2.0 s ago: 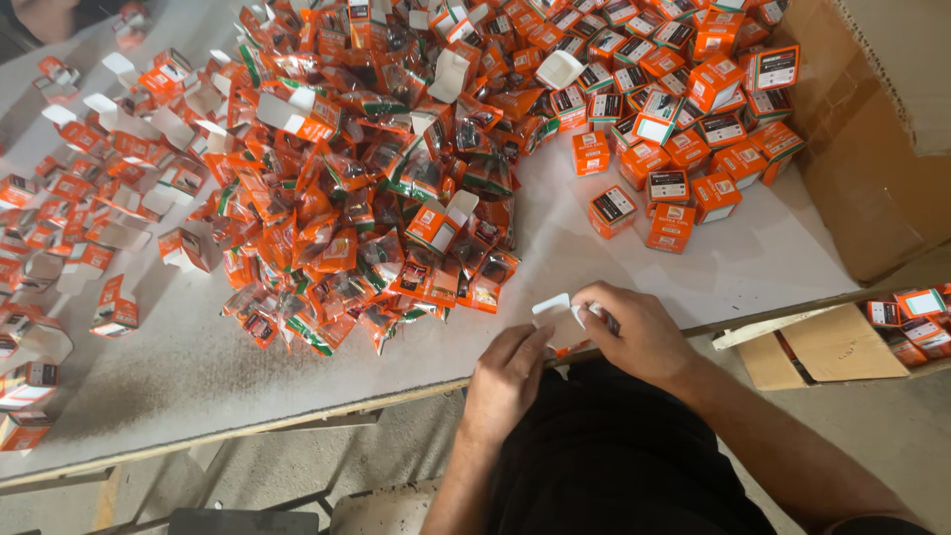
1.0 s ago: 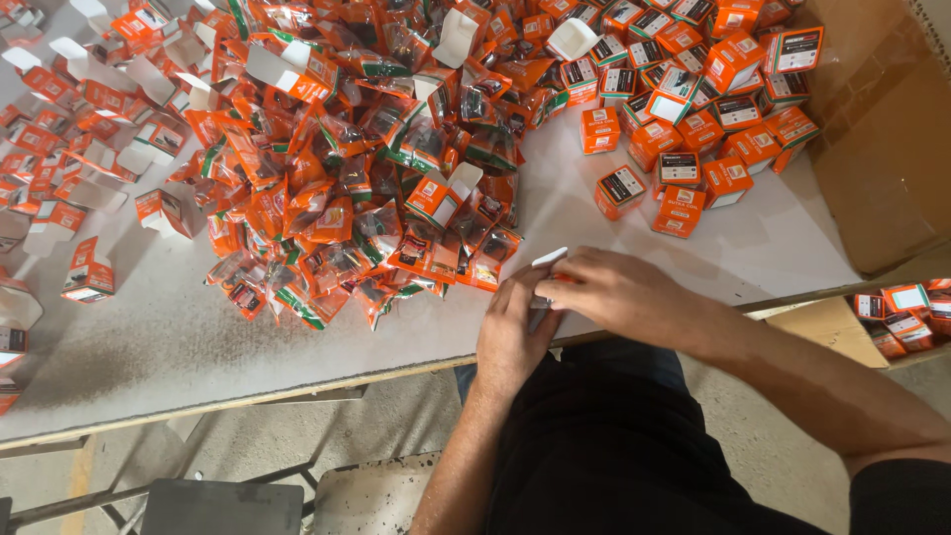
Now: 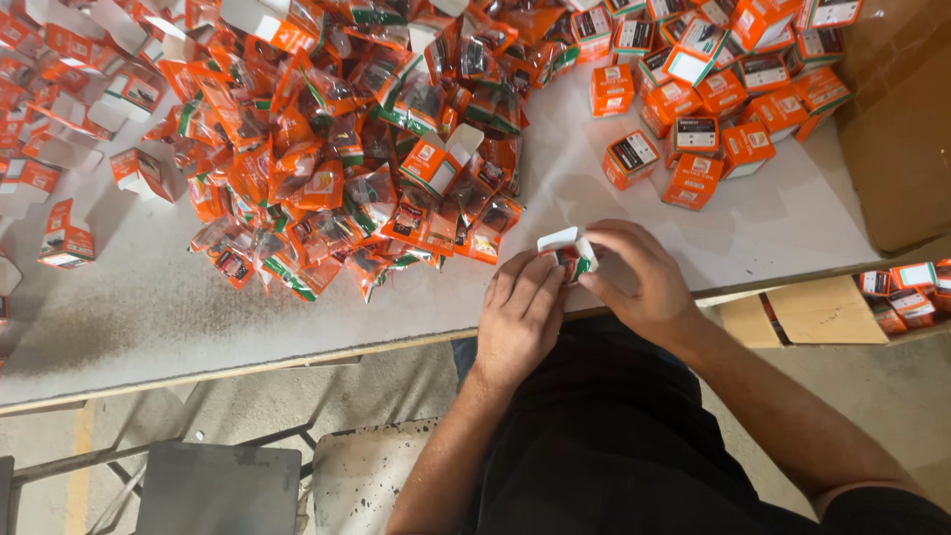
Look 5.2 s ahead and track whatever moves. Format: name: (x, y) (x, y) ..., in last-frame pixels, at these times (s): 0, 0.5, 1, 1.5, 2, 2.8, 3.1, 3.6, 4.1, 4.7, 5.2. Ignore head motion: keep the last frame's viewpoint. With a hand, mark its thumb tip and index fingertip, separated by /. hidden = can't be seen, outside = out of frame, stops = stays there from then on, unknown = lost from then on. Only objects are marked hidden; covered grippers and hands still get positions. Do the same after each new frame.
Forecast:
small orange carton: (566, 256) (565, 276) (562, 270) (567, 274) (762, 52) (805, 45) stops
small orange carton: (434, 163) (434, 163) (434, 163) (434, 163) (434, 163) (423, 161) (520, 258) (556, 271) (549, 257) (553, 259) (554, 246)
orange and green plastic packet: (421, 226) (421, 226) (421, 226) (421, 226) (421, 226) (569, 276) (601, 281) (605, 271) (609, 259) (558, 272) (559, 253)
left hand: (561, 292)/(560, 265) (557, 296)/(542, 280) (565, 300)/(553, 280) (556, 304)/(555, 285) (400, 261)/(401, 231) (438, 185)/(423, 150) (547, 274)/(515, 238) (560, 306)/(533, 281) (555, 290)/(538, 236) (558, 298)/(547, 258) (552, 286)/(555, 263)
right hand: (579, 280)/(582, 239) (577, 291)/(567, 252) (574, 294)/(566, 272) (587, 303)/(570, 283) (733, 128)/(739, 106) (557, 282)/(566, 268) (593, 256)/(573, 229) (575, 247)/(584, 233) (588, 285)/(601, 237) (565, 292)/(558, 262) (573, 274)/(575, 235)

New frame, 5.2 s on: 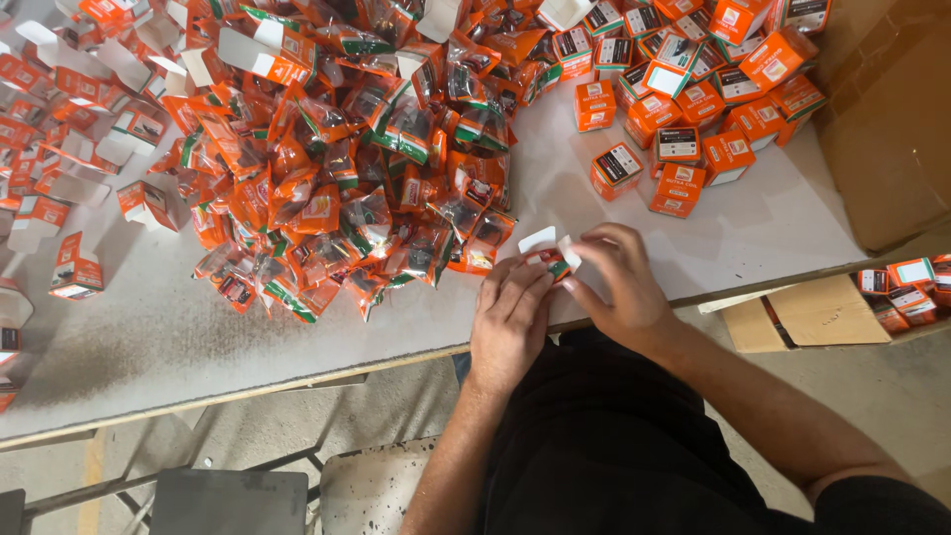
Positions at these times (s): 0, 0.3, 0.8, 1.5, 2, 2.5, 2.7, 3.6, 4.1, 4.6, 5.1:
small orange carton: (548, 257) (543, 259) (553, 280) (710, 112) (659, 60) stops
small orange carton: hidden hidden hidden hidden (417, 52) (474, 156) (522, 255) (559, 292) (543, 268) (546, 266) (551, 265)
orange and green plastic packet: (464, 210) (464, 210) (464, 210) (464, 210) (452, 206) (586, 290) (609, 258) (578, 270) (598, 253) (552, 277) (550, 272)
left hand: (548, 296)/(549, 274) (550, 297)/(545, 279) (555, 302)/(524, 283) (416, 148)/(434, 110) (425, 95)/(450, 72) (486, 176)/(491, 149) (531, 272)/(543, 246) (572, 340)/(540, 308) (558, 298)/(534, 245) (558, 301)/(544, 255) (558, 299)/(526, 265)
right hand: (568, 284)/(567, 245) (561, 291)/(553, 267) (556, 298)/(550, 274) (693, 149)/(701, 134) (443, 228)/(432, 196) (576, 295)/(571, 266) (595, 264)/(583, 231) (569, 265)/(567, 240) (603, 286)/(605, 244) (565, 284)/(551, 264) (558, 298)/(553, 263)

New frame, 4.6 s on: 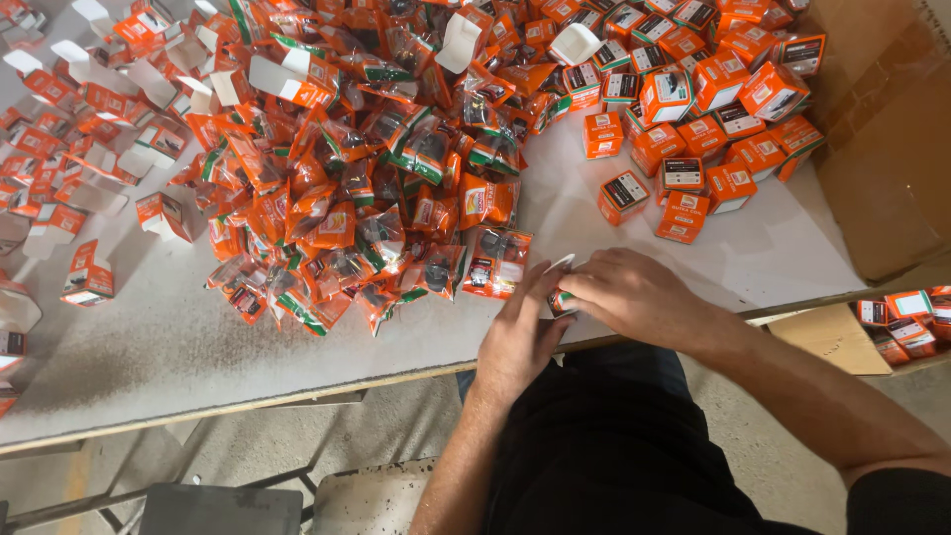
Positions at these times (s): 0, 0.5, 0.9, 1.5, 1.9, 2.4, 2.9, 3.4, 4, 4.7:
small orange carton: (556, 287) (561, 286) (561, 284) (569, 301) (570, 298) (570, 299) (567, 297) (702, 27) hidden hidden
small orange carton: hidden hidden hidden hidden (357, 79) (357, 79) (357, 79) (348, 68) (510, 315) (561, 293)
orange and green plastic packet: (487, 201) (487, 201) (487, 201) (487, 201) (487, 201) (487, 201) (487, 201) (487, 201) (578, 282) (590, 286)
left hand: (568, 322)/(555, 276) (567, 319)/(537, 285) (568, 318)/(562, 291) (567, 326)/(540, 296) (571, 325)/(538, 287) (569, 326)/(552, 299) (555, 331)/(561, 313) (367, 84)/(340, 63) (549, 338)/(510, 305) (541, 333)/(536, 302)
right hand: (575, 305)/(562, 285) (568, 319)/(564, 284) (577, 317)/(574, 276) (577, 325)/(562, 296) (578, 320)/(566, 303) (578, 316)/(565, 304) (586, 324)/(561, 306) (553, 181)/(547, 165) (572, 300)/(570, 267) (605, 284)/(610, 289)

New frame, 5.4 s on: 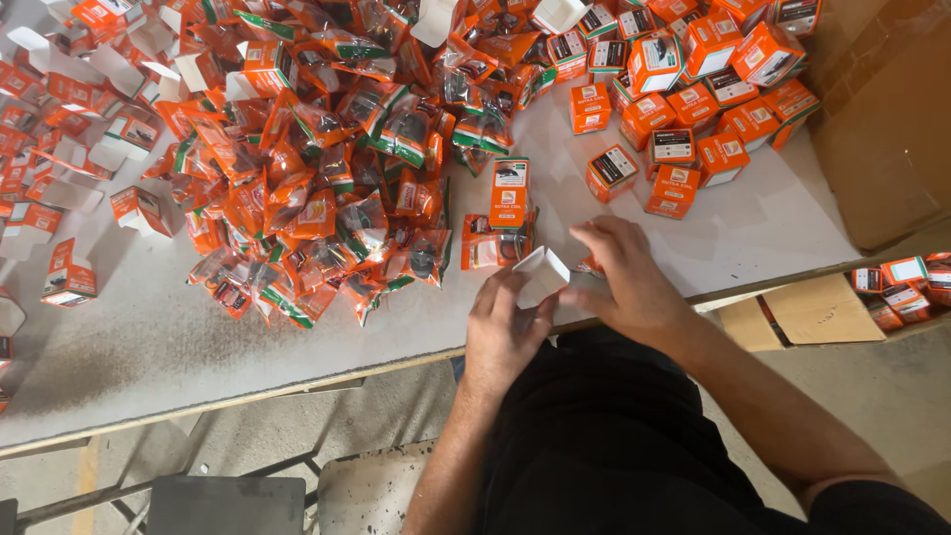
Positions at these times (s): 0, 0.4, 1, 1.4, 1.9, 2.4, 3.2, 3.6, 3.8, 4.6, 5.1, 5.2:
small orange carton: (539, 276) (539, 280) (539, 274) (528, 271) (545, 271) (548, 267) (554, 287) (552, 284) (548, 283) outside stops
small orange carton: (508, 192) (508, 192) (508, 192) (508, 192) (508, 192) (508, 192) (508, 192) (508, 192) (508, 192) (507, 173) (519, 205) (520, 231)
orange and green plastic packet: (591, 270) (600, 271) (612, 272) (540, 277) (552, 285) hidden hidden hidden hidden hidden hidden hidden
orange and green plastic packet: (496, 242) (496, 242) (496, 242) (496, 242) (496, 242) (496, 242) (496, 242) (496, 242) (496, 242) (508, 214) (585, 265) (601, 276)
left hand: (550, 303)/(525, 275) (548, 305)/(521, 267) (554, 306)/(517, 242) (550, 308)/(522, 245) (556, 310)/(536, 265) (552, 312)/(550, 276) (555, 312)/(527, 288) (556, 313)/(544, 292) (551, 313)/(547, 299) (489, 221)/(520, 175) (493, 225)/(511, 188) (494, 245)/(512, 211)
right hand: (567, 288)/(579, 235) (610, 278)/(591, 252) (610, 295)/(620, 242) (573, 311)/(535, 276) (565, 283)/(547, 269) (559, 309)/(556, 264) (567, 312)/(552, 281) (563, 304)/(555, 286) (568, 311)/(555, 289) (502, 287)/(480, 255) (548, 289)/(543, 273) (564, 268)/(555, 251)

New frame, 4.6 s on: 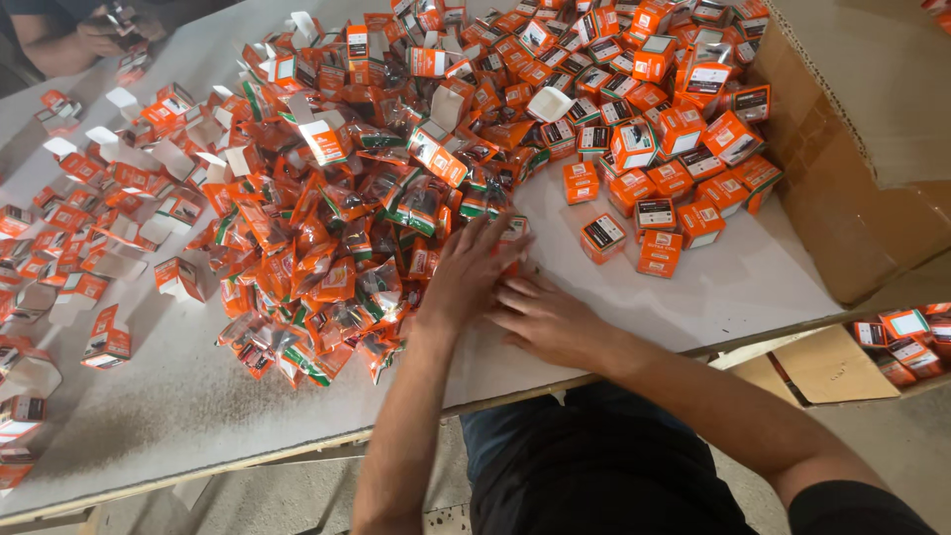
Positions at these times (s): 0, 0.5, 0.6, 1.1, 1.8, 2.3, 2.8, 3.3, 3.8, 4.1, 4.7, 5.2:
small orange carton: (510, 241) (522, 269) (523, 293) (552, 334) (546, 333) (541, 331) (540, 327) (543, 322) (545, 331) (555, 345) (552, 338) (688, 157)
orange and green plastic packet: (510, 278) (579, 323) (593, 333) (587, 323) (604, 330) (547, 350) (545, 341) (548, 330) hidden hidden hidden hidden
left hand: (495, 284)/(522, 243) (499, 288)/(513, 255) (499, 306)/(515, 275) (528, 331)/(514, 319) (555, 358)/(528, 321) (552, 362)/(534, 322) (558, 358)/(537, 320) (549, 361)/(543, 329) (557, 362)/(541, 343) (552, 369)/(528, 349) (548, 373)/(548, 353) (382, 293)/(387, 277)
right hand: (509, 346)/(487, 316) (552, 347)/(547, 332) (567, 327)/(557, 311) (559, 316)/(566, 302) (598, 358)/(600, 302) (565, 363)/(540, 350) (561, 349)/(546, 325) (561, 355)/(553, 323) (559, 341)/(555, 312) (559, 369)/(550, 339) (566, 369)/(556, 353) (666, 224)/(666, 212)

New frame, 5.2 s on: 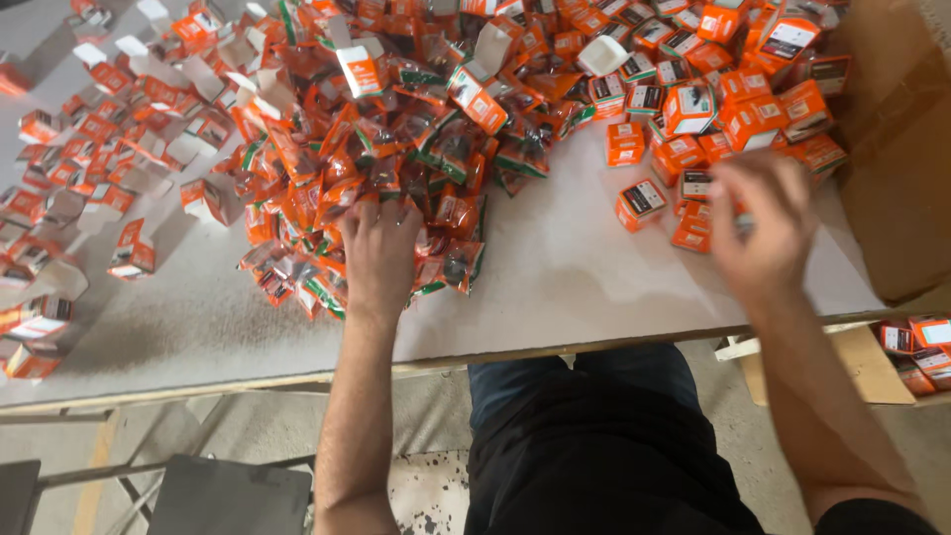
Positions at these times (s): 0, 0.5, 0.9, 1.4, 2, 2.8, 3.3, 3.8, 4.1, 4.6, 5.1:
small orange carton: (477, 101) (477, 101) (512, 92) (549, 298) (567, 284) (564, 288) (560, 278) (566, 284) (566, 284) (571, 279) (573, 305)
orange and green plastic packet: hidden (631, 251) (622, 291) (588, 307) (608, 286) (608, 289) (562, 295) (570, 295) (566, 298) hidden hidden
left hand: (404, 234)/(411, 218) (522, 164)/(533, 129) (485, 124)/(493, 92) (576, 327)/(551, 293) (556, 314)/(543, 291) (573, 311)/(552, 263) (578, 316)/(555, 262) (583, 319)/(556, 282) (572, 325)/(558, 289) (577, 319)/(570, 289) (573, 328)/(549, 289)
right hand: (711, 193)/(713, 179) (611, 258)/(608, 236) (612, 280)/(600, 266) (564, 303)/(566, 257) (586, 288)/(586, 265) (597, 320)/(593, 285) (585, 306)/(562, 280) (576, 299)/(570, 277) (574, 310)/(565, 284) (584, 311)/(577, 286) (583, 323)/(569, 295)

